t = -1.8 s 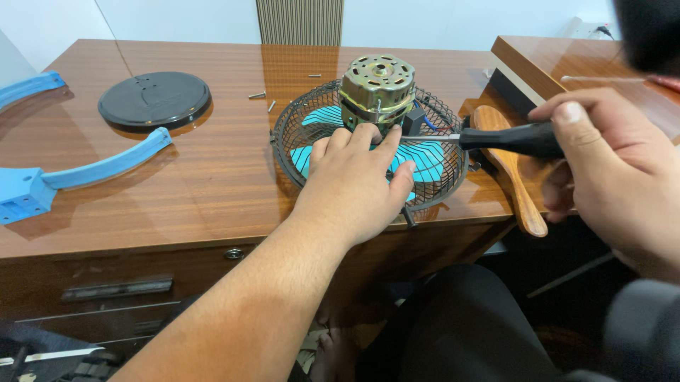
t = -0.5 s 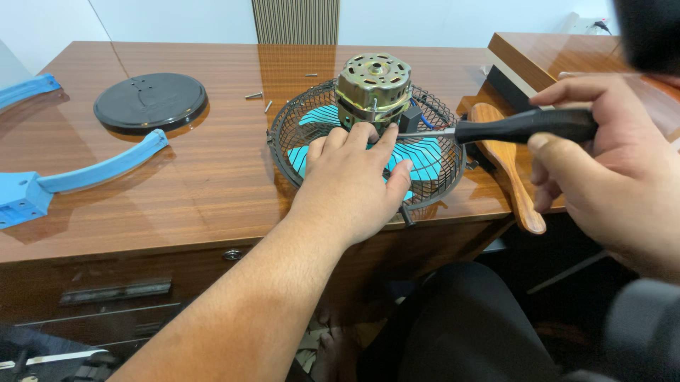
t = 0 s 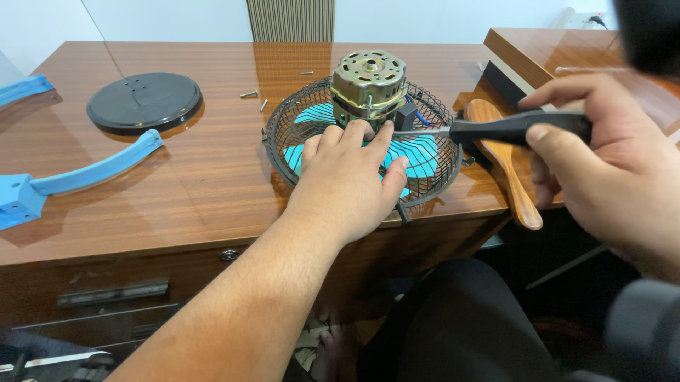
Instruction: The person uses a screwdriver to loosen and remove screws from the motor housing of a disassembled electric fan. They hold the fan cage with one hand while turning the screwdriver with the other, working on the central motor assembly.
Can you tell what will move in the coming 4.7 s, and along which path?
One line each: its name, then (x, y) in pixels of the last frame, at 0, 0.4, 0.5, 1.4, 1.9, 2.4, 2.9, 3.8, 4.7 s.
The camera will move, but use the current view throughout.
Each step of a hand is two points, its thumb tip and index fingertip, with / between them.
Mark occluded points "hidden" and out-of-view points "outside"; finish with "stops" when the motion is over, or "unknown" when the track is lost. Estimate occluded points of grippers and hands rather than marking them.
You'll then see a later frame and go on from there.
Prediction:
right hand: (537, 130)/(532, 102) (561, 109)/(529, 113) (562, 106)/(525, 113) (536, 128)/(544, 94) (536, 136)/(544, 95) (541, 144)/(552, 96) (545, 144)/(551, 97) (553, 110)/(523, 114) (545, 154)/(539, 109)

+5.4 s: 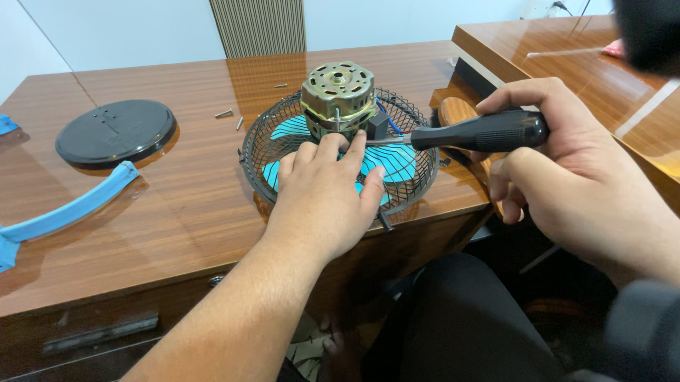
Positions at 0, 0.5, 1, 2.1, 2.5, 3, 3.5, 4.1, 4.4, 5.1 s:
left hand: (379, 172)/(357, 134) (378, 172)/(359, 134) (376, 173)/(357, 135) (376, 172)/(358, 136) (376, 174)/(358, 137) (375, 174)/(357, 138) (376, 174)/(358, 138) (375, 174)/(357, 137) (381, 190)/(358, 143) (386, 207)/(359, 138)
right hand: (504, 159)/(485, 112) (506, 143)/(497, 115) (497, 150)/(498, 107) (494, 147)/(501, 106) (517, 123)/(486, 127) (517, 119)/(490, 117) (519, 117)/(498, 117) (518, 118)/(494, 121) (501, 135)/(500, 103) (483, 157)/(495, 117)

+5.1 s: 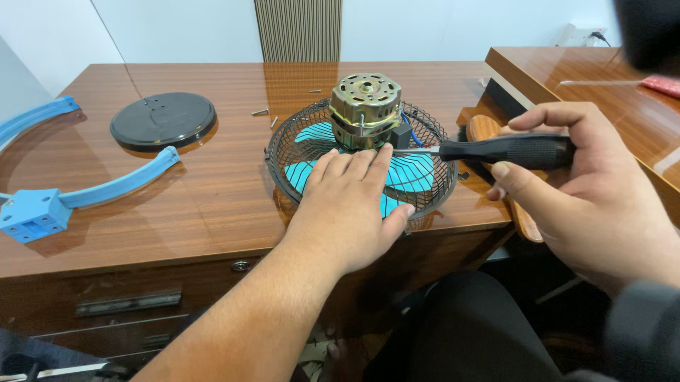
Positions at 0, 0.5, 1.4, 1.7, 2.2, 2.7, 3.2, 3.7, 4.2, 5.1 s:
black-handled screwdriver: (471, 151) (469, 147) (468, 155) (466, 152) (466, 151) (464, 151) (468, 149) (492, 141) (553, 94) (540, 106)
fan cage with teal blades and metal motor: (362, 153) (360, 154) (359, 156) (361, 154) (360, 155) (358, 155) (358, 154) (360, 155) (355, 162) (360, 172)
left hand: (405, 210)/(385, 141) (405, 210)/(382, 142) (404, 212)/(384, 144) (407, 211)/(382, 144) (408, 211)/(383, 144) (407, 210)/(381, 145) (405, 209)/(380, 146) (407, 210)/(381, 141) (421, 224)/(403, 149) (380, 210)/(347, 179)
right hand: (507, 168)/(522, 131) (517, 165)/(524, 124) (539, 144)/(512, 142) (524, 178)/(523, 134) (520, 168)/(523, 131) (516, 171)/(521, 131) (521, 154)/(521, 127) (563, 123)/(560, 111) (638, 98)/(603, 126) (610, 113)/(584, 123)

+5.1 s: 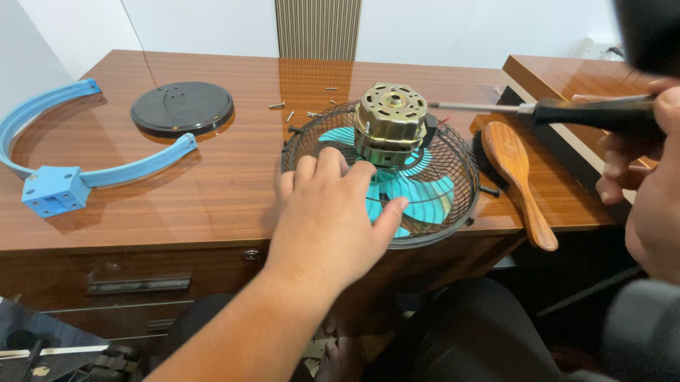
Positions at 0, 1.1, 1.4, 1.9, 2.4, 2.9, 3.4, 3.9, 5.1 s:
black-handled screwdriver: (565, 112) (575, 119) (597, 113) (582, 141) (586, 141) (589, 131) (585, 129) (549, 128) (560, 117)
fan cage with teal blades and metal motor: (381, 167) (393, 174) (395, 173) (397, 173) (395, 174) (394, 171) (385, 163) stops
left hand: (400, 206)/(367, 174) (417, 197)/(380, 177) (398, 180)/(381, 139) (422, 172)/(371, 79) (431, 159)/(378, 73) (428, 137)/(381, 76) (410, 117)/(368, 63) (398, 110)/(357, 64) (408, 125)/(365, 71)
right hand: (639, 123)/(610, 132) (642, 138)/(609, 148) outside/(649, 148) outside/(659, 126) outside/(652, 155) outside/(661, 129) outside/(654, 127) (639, 106)/(618, 128) (642, 100)/(638, 96)

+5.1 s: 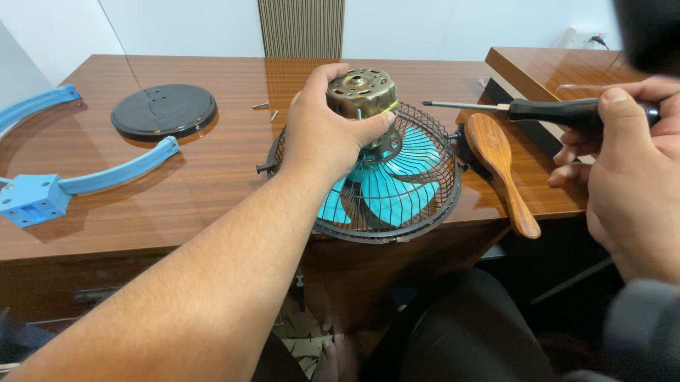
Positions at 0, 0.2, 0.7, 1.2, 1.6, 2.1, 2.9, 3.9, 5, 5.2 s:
black-handled screwdriver: (538, 110) (541, 107) (541, 104) (538, 100) (537, 100) (514, 110) (486, 129) (457, 143) stops
left hand: (389, 123)/(344, 71) (390, 131)/(348, 73) (394, 140)/(355, 76) (401, 149)/(342, 69) (336, 165)/(293, 73) (294, 200)/(268, 141) (310, 222)/(304, 193) (341, 235)/(336, 218) (347, 236)/(344, 239) (347, 237)/(344, 239)
right hand: (614, 91)/(611, 87) (618, 92)/(614, 87) (615, 91)/(612, 86) (612, 92)/(586, 108) (610, 89)/(585, 107) (584, 100)/(579, 100) (538, 120)/(543, 119) (502, 141)/(499, 140) (507, 140)/(502, 139) (507, 139)/(503, 139)

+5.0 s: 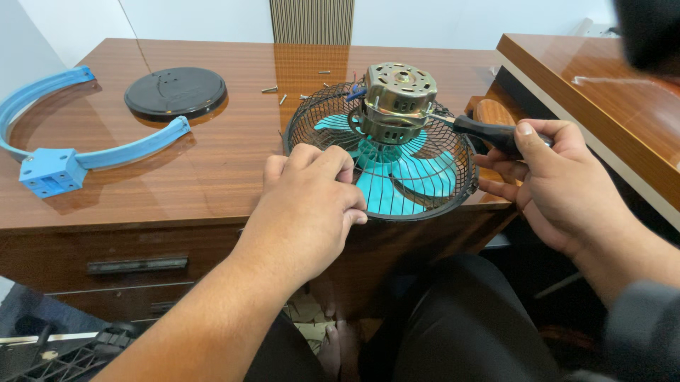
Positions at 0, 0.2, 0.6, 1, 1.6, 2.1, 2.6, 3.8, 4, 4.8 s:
black-handled screwdriver: (475, 128) (477, 128) (478, 129) (534, 111) (578, 90) (577, 98) (552, 112) (565, 93) (545, 105) (531, 103)
fan cage with teal blades and metal motor: (384, 141) (384, 142) (383, 142) (383, 143) (393, 143) (401, 142) (399, 140) stops
left hand: (361, 218)/(358, 221) (361, 220)/(358, 221) (360, 221)/(359, 221) (352, 228)/(356, 214) (419, 232)/(414, 224) (390, 169)/(375, 89) (409, 178)/(380, 135) (445, 141)/(427, 86) (445, 137)/(449, 112) (438, 150)/(435, 142)
right hand: (526, 126)/(521, 126) (526, 125)/(521, 125) (528, 125)/(524, 126) (595, 94)/(606, 94) (642, 94)/(622, 93) (638, 86)/(615, 89) (606, 88)/(608, 80) (615, 89)/(595, 115) (604, 83)/(576, 104) (599, 83)/(591, 81)

